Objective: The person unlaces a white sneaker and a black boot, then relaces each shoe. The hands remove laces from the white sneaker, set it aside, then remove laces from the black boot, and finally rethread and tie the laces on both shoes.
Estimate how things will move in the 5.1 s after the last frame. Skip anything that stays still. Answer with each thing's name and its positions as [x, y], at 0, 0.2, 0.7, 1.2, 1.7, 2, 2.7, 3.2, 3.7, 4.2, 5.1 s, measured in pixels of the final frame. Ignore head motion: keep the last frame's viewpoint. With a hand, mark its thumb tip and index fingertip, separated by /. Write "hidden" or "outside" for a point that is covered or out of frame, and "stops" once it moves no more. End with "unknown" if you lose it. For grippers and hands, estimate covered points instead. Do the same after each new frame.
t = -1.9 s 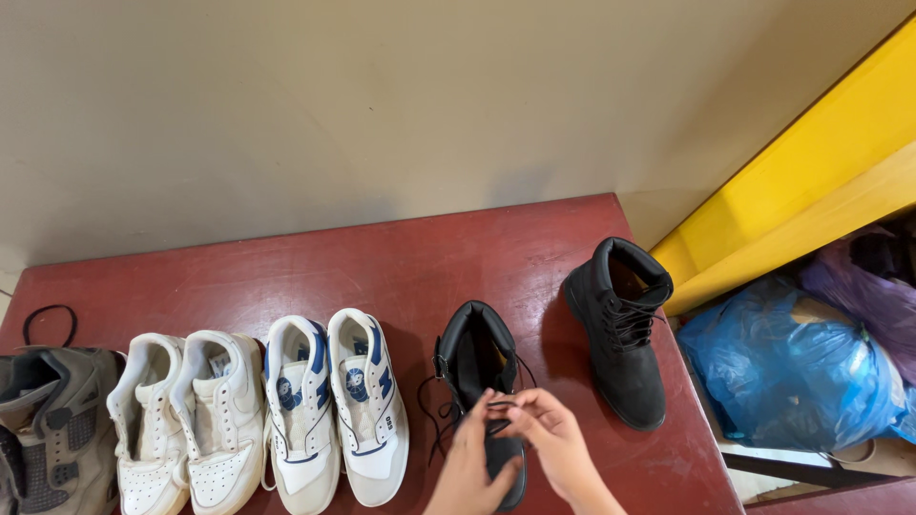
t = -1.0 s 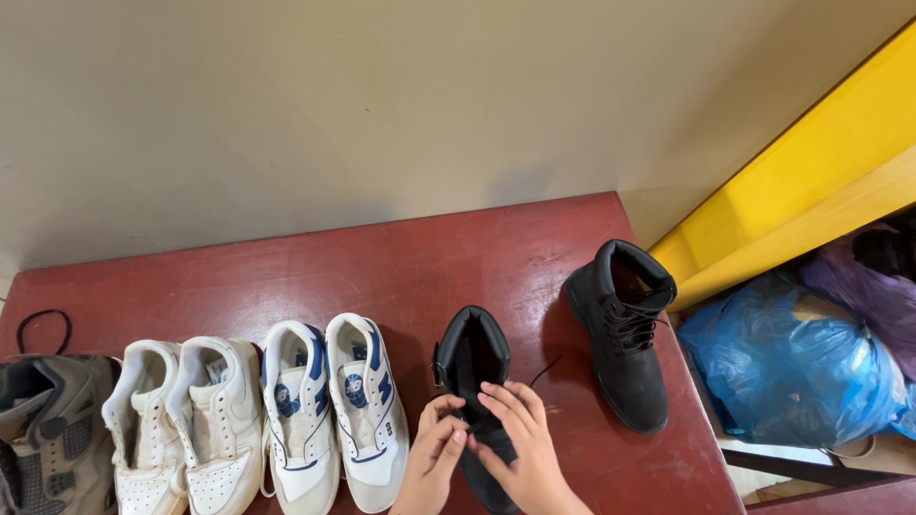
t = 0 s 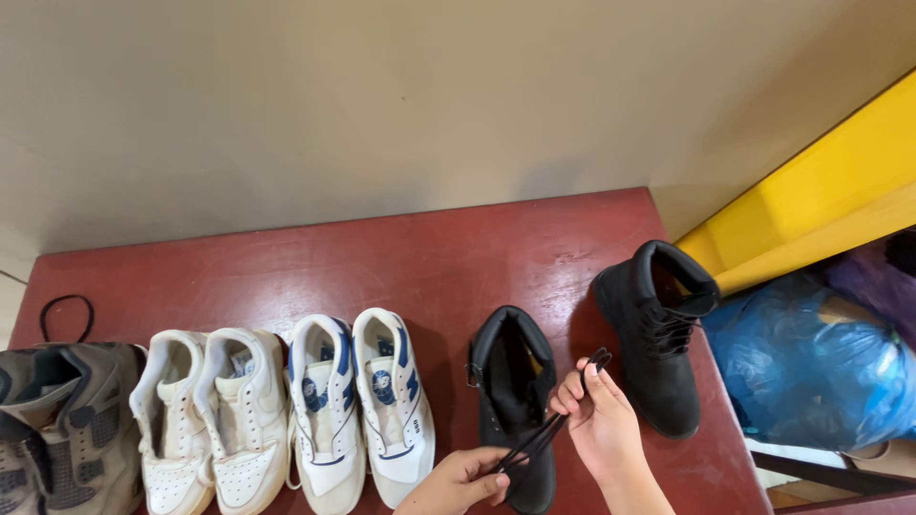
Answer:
black boot: [515, 406] [515, 406] [515, 406] [515, 406] [515, 406] [515, 406] [504, 399] [465, 398] [465, 398] [455, 393] [455, 393]
black boot: [654, 338] [654, 338] [654, 338] [654, 338] [654, 338] [654, 338] [654, 338] [654, 338] [654, 338] [654, 338] [633, 332]
black bootlace: [541, 433] [518, 456] [510, 418] [467, 412] [451, 421] [466, 403] [457, 401] hidden hidden hidden hidden
left hand: [508, 483]/[521, 451] [513, 506]/[514, 501] [434, 430]/[440, 445] [449, 427]/[461, 399] [459, 420]/[464, 401] [467, 409]/[448, 376] [445, 393]/[436, 379] [469, 431]/[437, 392] [484, 454]/[445, 405] [442, 436]/[435, 423] [506, 463]/[511, 451]
right hand: [588, 365]/[574, 368] [564, 373]/[549, 376] [623, 365]/[611, 364] [462, 424]/[453, 401] [471, 431]/[472, 400] [571, 402]/[566, 387] [508, 434]/[533, 390] [484, 432]/[510, 383] [488, 427]/[511, 392] [517, 445]/[525, 407] [600, 404]/[655, 365]

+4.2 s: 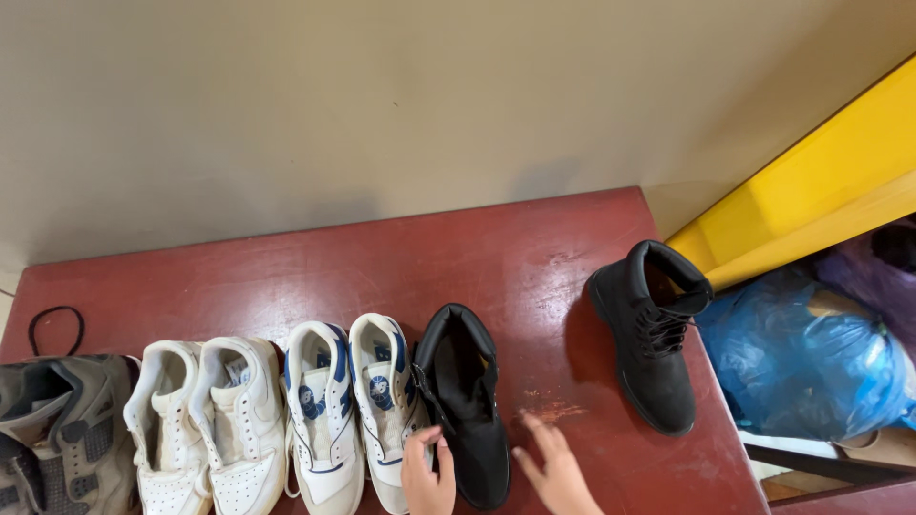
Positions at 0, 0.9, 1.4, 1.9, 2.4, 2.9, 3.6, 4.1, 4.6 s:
black boot: [651, 336] [634, 335] [588, 371] [535, 404] [535, 408] [543, 416] stops
black bootlace: [664, 333] [664, 333] [664, 333] [664, 333] [664, 333] [559, 418] [550, 421] [551, 424] [557, 414]
left hand: [445, 443]/[437, 429] [509, 469]/[514, 457] [511, 464]/[515, 443] [511, 467]/[506, 426] [506, 463]/[509, 433] [518, 402]/[503, 395] [508, 406]/[506, 415] [513, 433]/[512, 434] [494, 402]/[494, 413]
right hand: [520, 451]/[527, 412] [602, 408]/[656, 368] [551, 446]/[605, 400] [517, 472]/[569, 417] [512, 469]/[564, 405] [577, 415]/[570, 409] [559, 421]/[556, 415] [567, 416]/[569, 423] [577, 392]/[572, 391]

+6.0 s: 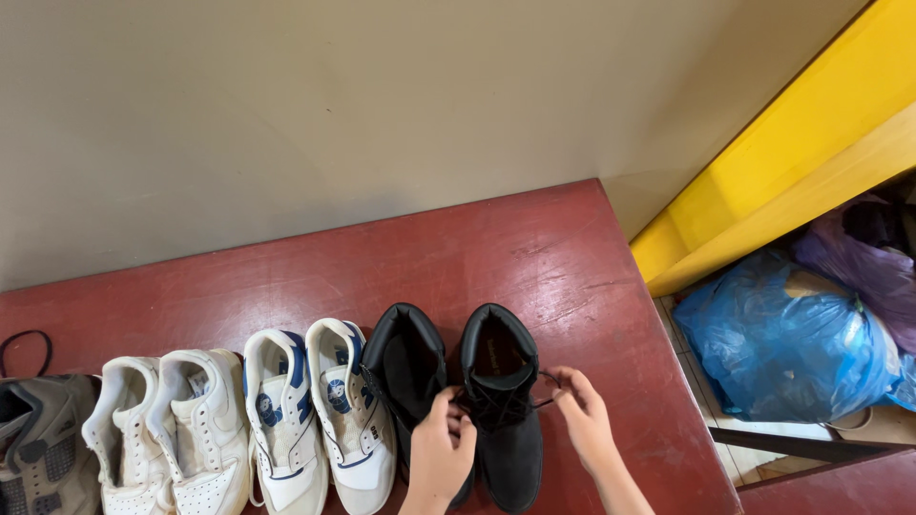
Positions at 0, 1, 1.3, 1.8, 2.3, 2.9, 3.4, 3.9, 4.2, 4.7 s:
left hand: [468, 417]/[462, 397] [468, 402]/[462, 394] [473, 447]/[466, 444] [475, 401]/[467, 409] [475, 403]/[469, 402] [476, 404]/[466, 399] [479, 417]/[463, 398] [475, 460]/[472, 459] [475, 471]/[477, 470] [477, 392]/[471, 395]
right hand: [557, 393]/[549, 378] [552, 394]/[546, 385] [558, 403]/[556, 389] [536, 401]/[539, 394] [534, 389]/[542, 382] [538, 395]/[543, 375] [553, 398]/[560, 364] [568, 400]/[567, 385] [541, 386]/[544, 377] [529, 393]/[532, 389]

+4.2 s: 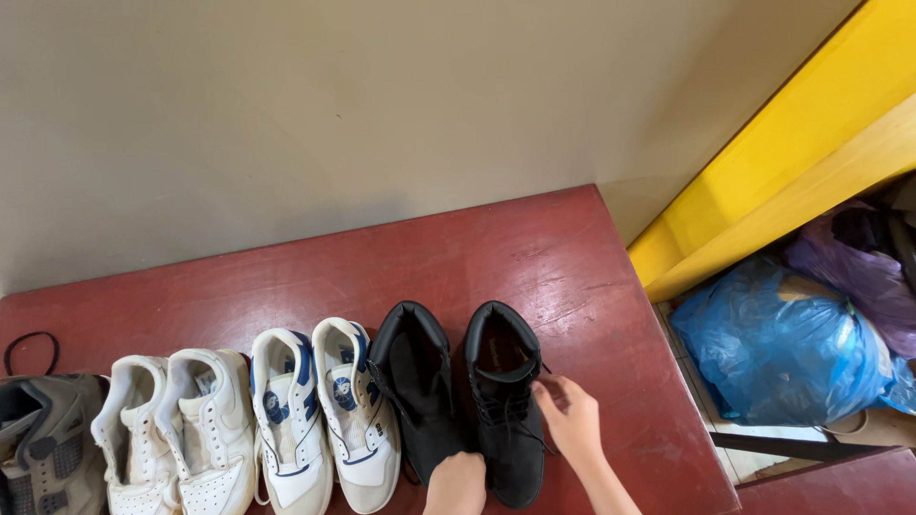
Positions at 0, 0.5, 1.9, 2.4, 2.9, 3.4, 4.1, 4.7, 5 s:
left hand: [473, 471]/[476, 471] [476, 391]/[470, 395] [482, 434]/[468, 420] [480, 446]/[474, 438] [477, 442]/[470, 444] [473, 432]/[466, 431] [481, 446]/[475, 443] [472, 447]/[467, 445] [477, 421]/[472, 417]
right hand: [539, 386]/[542, 377] [527, 394]/[530, 390] [544, 400]/[548, 370] [555, 410]/[553, 383] [556, 407]/[548, 395] [535, 404]/[535, 382] [532, 395]/[533, 400] [535, 404]/[536, 400] [535, 405]/[538, 400]

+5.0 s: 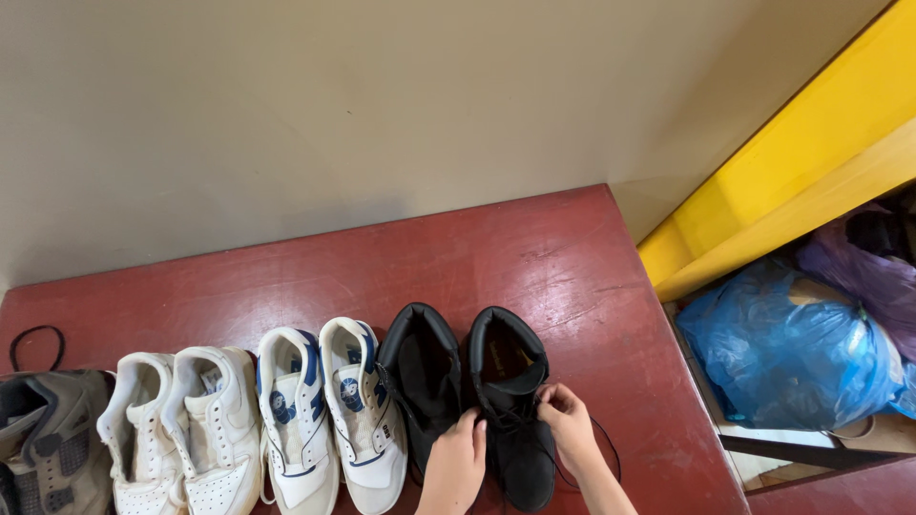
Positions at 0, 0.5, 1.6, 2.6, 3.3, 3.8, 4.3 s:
left hand: [481, 424]/[476, 419] [488, 424]/[479, 430] [489, 446]/[480, 434] [492, 458]/[480, 450] [490, 461]/[479, 458] [490, 456]/[480, 457] [490, 444]/[482, 447]
right hand: [540, 407]/[542, 403] [555, 397]/[553, 399] [572, 409]/[582, 395] [568, 408]/[562, 399] [584, 407]/[582, 397] [543, 413]/[547, 395] [543, 406]/[542, 394]

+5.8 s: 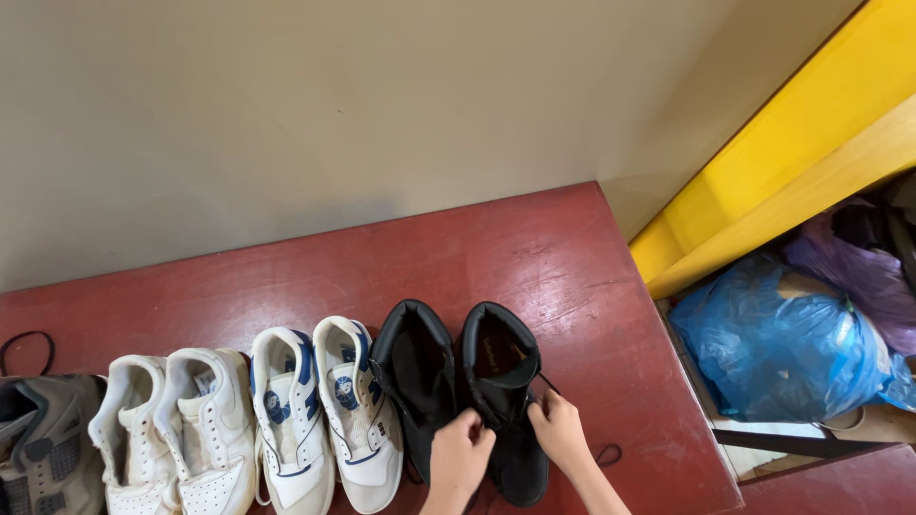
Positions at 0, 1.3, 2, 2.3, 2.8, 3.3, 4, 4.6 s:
black bootlace: [510, 423] [526, 422] [542, 424] [600, 415] [598, 403] [559, 412] [599, 412] [597, 412]
left hand: [488, 427]/[481, 432] [470, 440]/[455, 440] [458, 466]/[439, 464] [484, 421]/[463, 427] [488, 423]/[479, 418] [485, 469]/[472, 453] [509, 504]/[505, 503] [488, 454]/[486, 452]
right hand: [536, 402]/[542, 408] [583, 403]/[581, 401] [596, 396]/[602, 379] [536, 417]/[536, 404] [537, 425]/[545, 415] [556, 383]/[553, 374] [488, 446]/[505, 432] [487, 477]/[496, 466]

